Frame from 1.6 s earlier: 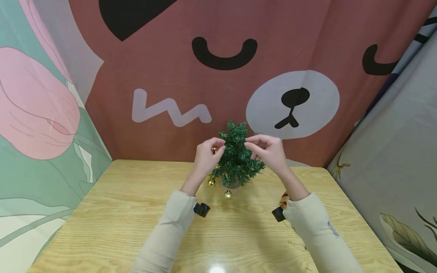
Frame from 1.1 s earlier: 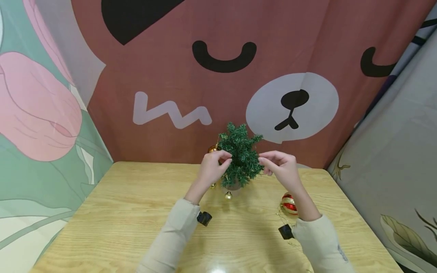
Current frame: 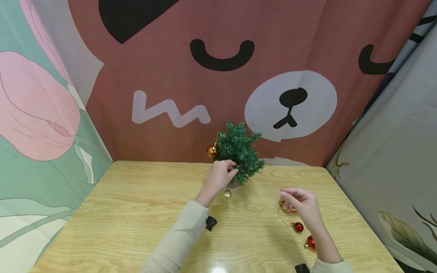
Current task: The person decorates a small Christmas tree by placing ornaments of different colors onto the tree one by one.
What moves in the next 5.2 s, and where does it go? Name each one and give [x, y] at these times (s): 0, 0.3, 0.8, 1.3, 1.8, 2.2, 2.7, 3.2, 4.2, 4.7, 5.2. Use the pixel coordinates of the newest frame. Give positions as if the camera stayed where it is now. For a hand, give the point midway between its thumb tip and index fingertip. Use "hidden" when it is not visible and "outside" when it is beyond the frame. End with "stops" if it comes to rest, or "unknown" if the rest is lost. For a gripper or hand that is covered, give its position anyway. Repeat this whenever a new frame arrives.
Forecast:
medium shiny red ball ornament: [311, 242] [311, 242] [311, 242] [311, 242] [311, 242] [311, 242] [313, 243] [313, 242] [311, 234] [304, 226] [296, 221]
right hand: [284, 193] [287, 200] [299, 210] [308, 221] [315, 230] [321, 236] [320, 240] [318, 241] [316, 235] [308, 226] [301, 221]

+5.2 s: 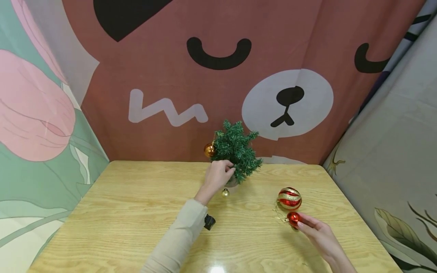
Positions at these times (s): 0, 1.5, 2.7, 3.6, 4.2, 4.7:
medium shiny red ball ornament: [294, 219] [267, 202] [256, 189] [252, 189] stops
left hand: [236, 168] [236, 167] [236, 166] [237, 166] [242, 170] [246, 175]
right hand: [299, 219] [273, 205] [261, 191] [257, 192] stops

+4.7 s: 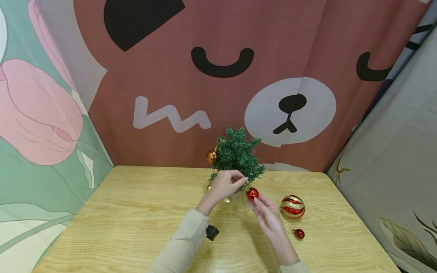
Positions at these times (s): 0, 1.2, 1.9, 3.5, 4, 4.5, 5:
medium shiny red ball ornament: [252, 194] [248, 200] [247, 202] [240, 194] [243, 190] [239, 193] [237, 192]
left hand: [248, 180] [251, 194] [248, 183] [249, 178] [245, 175] [241, 176] [237, 174]
right hand: [256, 197] [253, 201] [251, 204] unknown

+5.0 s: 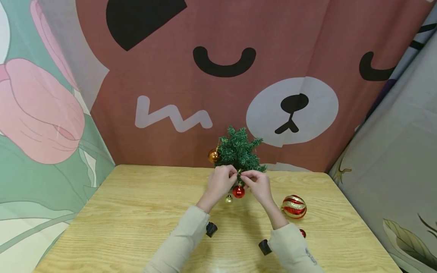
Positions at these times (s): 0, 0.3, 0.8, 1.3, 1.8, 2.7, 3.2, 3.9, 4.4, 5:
right hand: [243, 176] [243, 172] [243, 169] [242, 171] [243, 174] [243, 175] [247, 178] [259, 186] [272, 199] [287, 213]

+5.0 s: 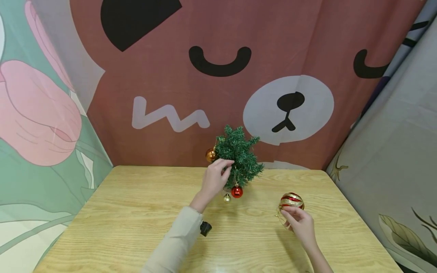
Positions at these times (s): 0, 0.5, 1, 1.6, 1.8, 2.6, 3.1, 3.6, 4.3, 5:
left hand: [235, 165] [240, 164] [242, 161] [245, 159] stops
right hand: [284, 210] [291, 215] [296, 218] [302, 222] [303, 222] [302, 223] [305, 228] [302, 230] stops

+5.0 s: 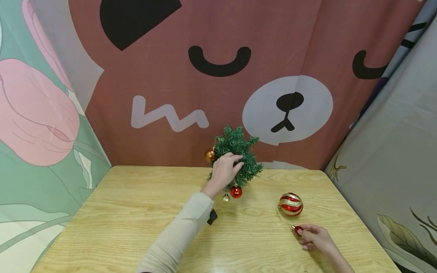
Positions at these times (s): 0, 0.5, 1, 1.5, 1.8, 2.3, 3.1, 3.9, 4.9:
small dark red ball ornament: [298, 231] [296, 226] [291, 221] [282, 212] [276, 209] [271, 202] [262, 190] [258, 179] [255, 168]
right hand: [300, 232] [297, 227] [293, 220] [284, 213] [279, 209] [273, 202] [264, 190] [260, 177] [258, 166]

